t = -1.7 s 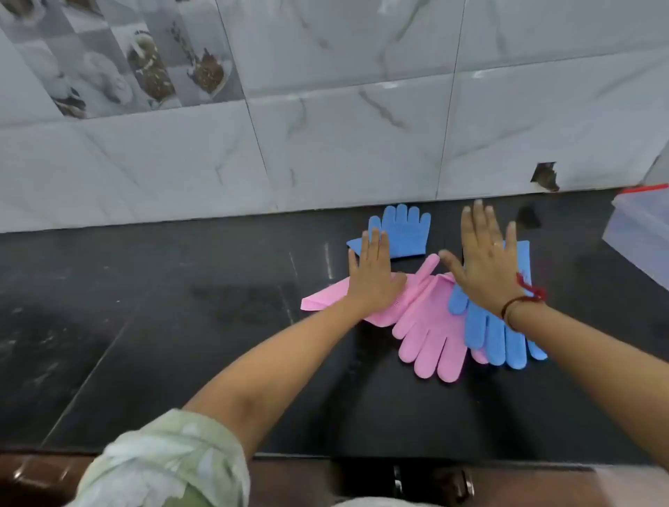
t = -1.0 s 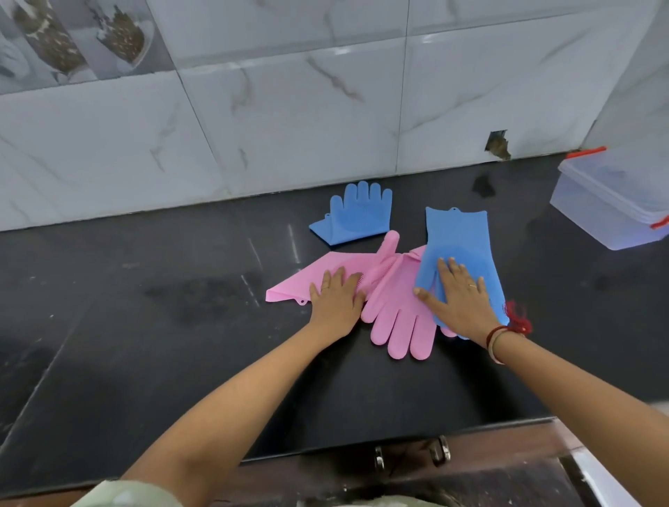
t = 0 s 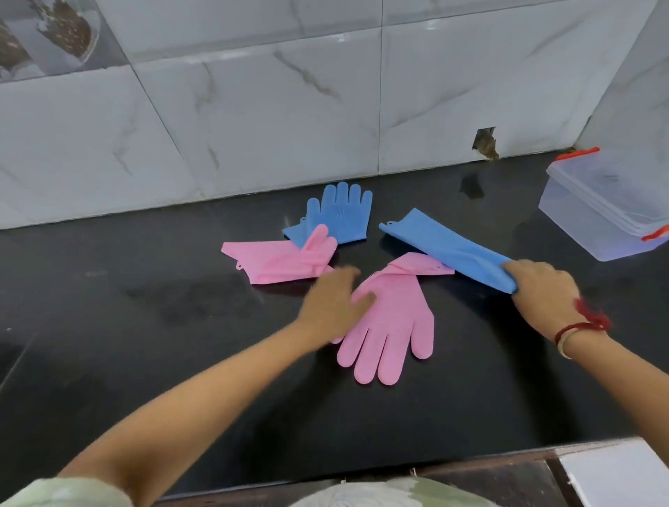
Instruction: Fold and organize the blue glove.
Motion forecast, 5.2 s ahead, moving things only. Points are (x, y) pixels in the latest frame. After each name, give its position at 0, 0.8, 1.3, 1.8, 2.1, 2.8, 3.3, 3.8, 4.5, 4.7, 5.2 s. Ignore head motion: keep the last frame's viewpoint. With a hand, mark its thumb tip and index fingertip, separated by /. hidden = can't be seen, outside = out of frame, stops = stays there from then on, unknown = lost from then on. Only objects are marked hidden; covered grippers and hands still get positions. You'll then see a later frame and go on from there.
blue rubber glove: (460, 254) (533, 231) (492, 306) (489, 305) (428, 340) (394, 303) stops
blue rubber glove: (337, 216) (337, 216) (337, 216) (337, 216) (337, 216) (337, 216) (337, 216) (340, 222) (379, 198) (399, 247) (408, 255)
pink rubber glove: (393, 312) (296, 344) (289, 328) stops
left hand: (373, 290)/(359, 270) (276, 332)/(256, 316) (433, 299)/(395, 279) (436, 292)/(418, 255) (399, 323)/(395, 294) (312, 290)/(311, 262) (316, 270)/(304, 247) (325, 266)/(310, 243) (369, 254)/(367, 215) (351, 218)/(379, 237) (402, 203)/(420, 218)
right hand: (526, 289)/(509, 279) (553, 126)/(546, 116) (465, 228)/(479, 241) (462, 240)/(464, 235) (455, 267)/(446, 246) (371, 298)/(378, 262) (345, 246)/(344, 227) (354, 236)/(354, 230) (404, 165)/(396, 162) (428, 217)/(421, 224) (391, 288)/(415, 229)

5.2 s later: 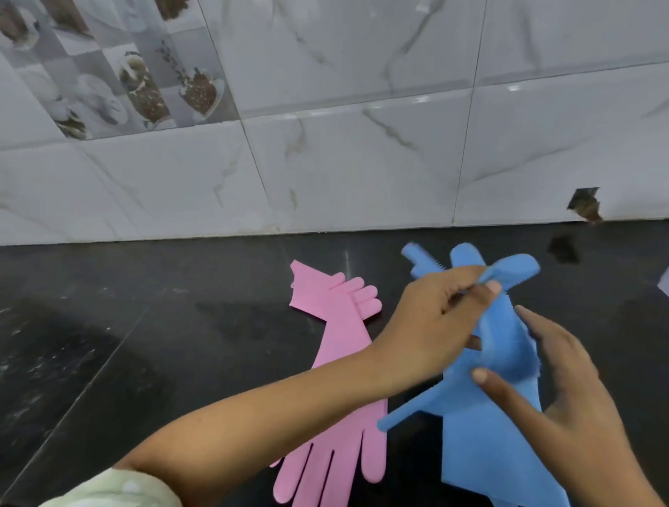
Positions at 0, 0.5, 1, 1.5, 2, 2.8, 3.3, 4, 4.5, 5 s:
blue rubber glove: (491, 450) (491, 450) (491, 450) (503, 395) (494, 386) (494, 400) (494, 400) (491, 377) (490, 362) (488, 352)
blue rubber glove: (491, 340) (502, 398) (485, 391) (500, 400) (492, 386) (494, 394) (494, 394) (491, 372) (491, 356) (488, 347)
left hand: (489, 280)/(511, 300) (520, 329)/(505, 270) (460, 365)/(455, 346) (470, 355)/(464, 330) (465, 344)/(453, 325) (471, 366)/(440, 314) (468, 414)/(467, 393) (468, 411)/(455, 414) (464, 390)/(452, 349) (467, 374)/(484, 355)
right hand: (468, 377)/(501, 308) (509, 348)/(470, 319) (487, 350)/(480, 337) (516, 354)/(514, 326) (513, 349)/(513, 321) (527, 374)/(552, 337) (526, 470)/(516, 431) (531, 452)/(520, 445) (530, 361)/(529, 362) (529, 391)/(501, 365)

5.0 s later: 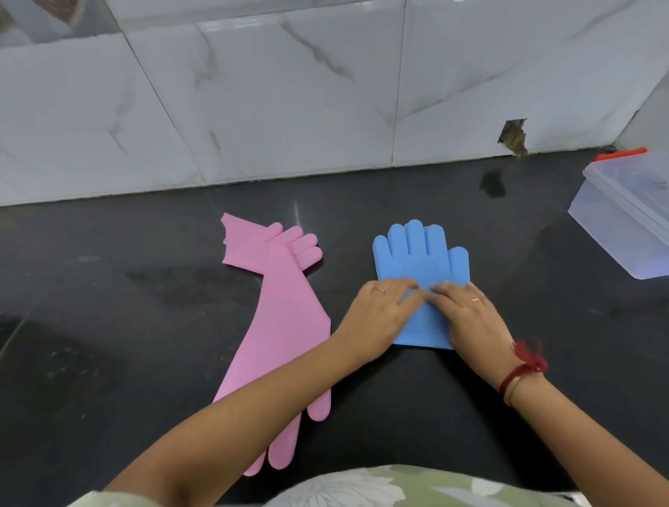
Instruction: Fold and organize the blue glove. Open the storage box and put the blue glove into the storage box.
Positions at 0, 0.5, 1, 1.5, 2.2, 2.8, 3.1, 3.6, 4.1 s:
blue rubber glove: (423, 287) (425, 284) (427, 269) (428, 276) (407, 266) (407, 268) (401, 264) stops
blue rubber glove: (423, 282) (425, 279) (427, 266) (428, 276) (407, 263) (408, 265) (401, 262) stops
left hand: (404, 310)/(420, 290) (403, 314)/(406, 290) (399, 250)/(379, 275) (404, 262)/(394, 264) (431, 308)/(420, 256) (442, 319)/(422, 250) (469, 301)/(456, 233) (600, 250)/(588, 193) (655, 228)/(655, 185)
right hand: (459, 318)/(435, 297) (452, 338)/(443, 298) (461, 276)/(457, 283) (466, 256)/(474, 274) (418, 273)/(421, 249) (413, 278)/(423, 248) (458, 267)/(471, 230) (628, 237)/(648, 197) outside

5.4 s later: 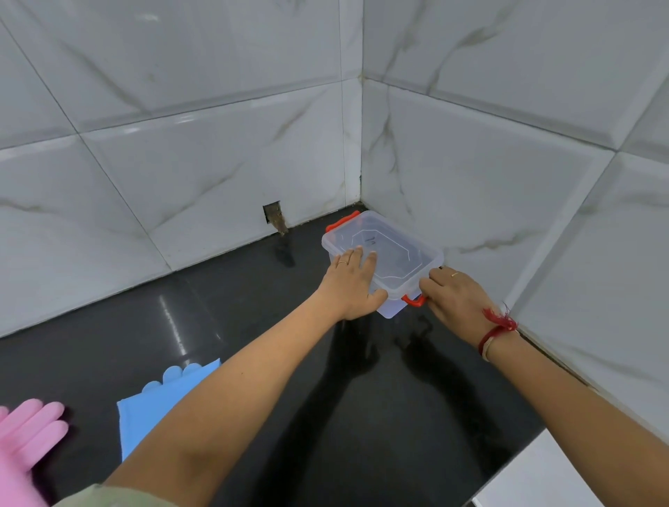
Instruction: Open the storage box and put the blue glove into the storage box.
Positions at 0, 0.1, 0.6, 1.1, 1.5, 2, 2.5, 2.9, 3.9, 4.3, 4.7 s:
clear plastic box lid: (382, 251) (382, 251) (382, 251) (382, 251) (382, 251) (382, 251) (386, 274) (386, 280) (392, 260) (449, 263) (486, 337)
left hand: (383, 286)/(373, 248) (381, 287)/(374, 250) (378, 290)/(373, 252) (346, 229)/(335, 224) (338, 224)/(338, 236) (340, 243)/(344, 245) (345, 245)/(346, 250) (351, 242)/(347, 251) (349, 242)/(347, 245) (343, 242)/(345, 244) (339, 244)/(340, 243)
right hand: (435, 302)/(433, 298) (435, 305)/(435, 304) (414, 289)/(415, 286) (380, 275)/(384, 251) (380, 275)/(384, 248) (381, 277)/(384, 253) (365, 229)/(339, 222) (356, 226)/(346, 228) (369, 194)/(351, 194) (476, 228)/(470, 219) (554, 346)/(554, 359)

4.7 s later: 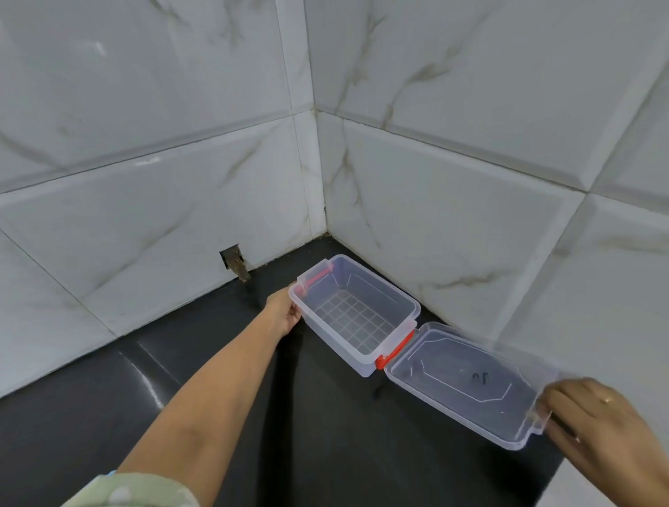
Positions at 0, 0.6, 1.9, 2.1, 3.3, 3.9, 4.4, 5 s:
blue rubber glove: outside outside outside outside outside outside (307, 329) (346, 309)
blue rubber glove: outside outside outside outside outside outside (307, 324) (346, 306)
clear plastic box lid: (473, 383) (468, 394) (432, 404) stops
left hand: (307, 287)/(308, 285) (289, 300)/(295, 299) outside/(147, 501) outside outside (185, 473)/(193, 457) (318, 262)/(315, 270) (352, 275)/(339, 279)
right hand: (547, 398)/(548, 409) (566, 478)/(524, 448) outside (198, 479)/outside outside (213, 496)/(217, 480) (345, 306)/(343, 292) (372, 314)/(369, 301)

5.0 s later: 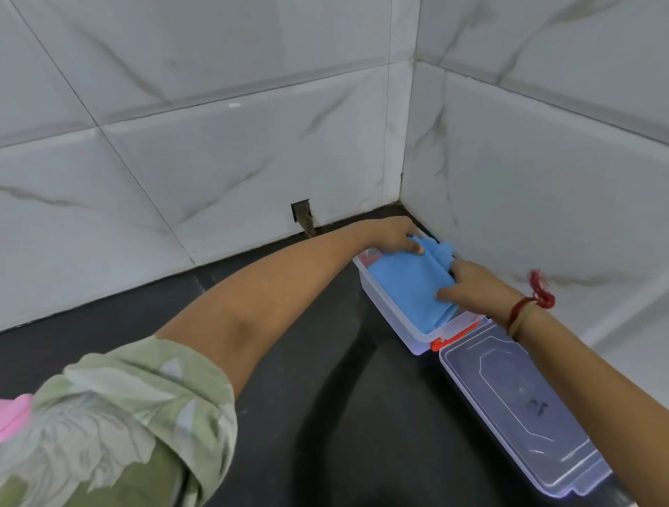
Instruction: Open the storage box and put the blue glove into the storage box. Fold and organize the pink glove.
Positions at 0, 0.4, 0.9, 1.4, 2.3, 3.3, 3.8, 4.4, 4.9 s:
blue rubber glove: (415, 282) (408, 294) (407, 297) (408, 309) outside stops
blue rubber glove: (415, 279) (408, 291) (406, 293) (407, 309) outside stops
pink rubber glove: hidden hidden hidden hidden outside hidden hidden (242, 464) (228, 474)
left hand: (421, 249)/(406, 251) (411, 262)/(406, 260) (410, 261)/(411, 253) (411, 306)/(407, 287) outside unknown
right hand: (437, 293)/(435, 279) (429, 300)/(430, 292) (428, 289)/(431, 287) (415, 309)/(413, 287) (143, 490)/(141, 442) unknown

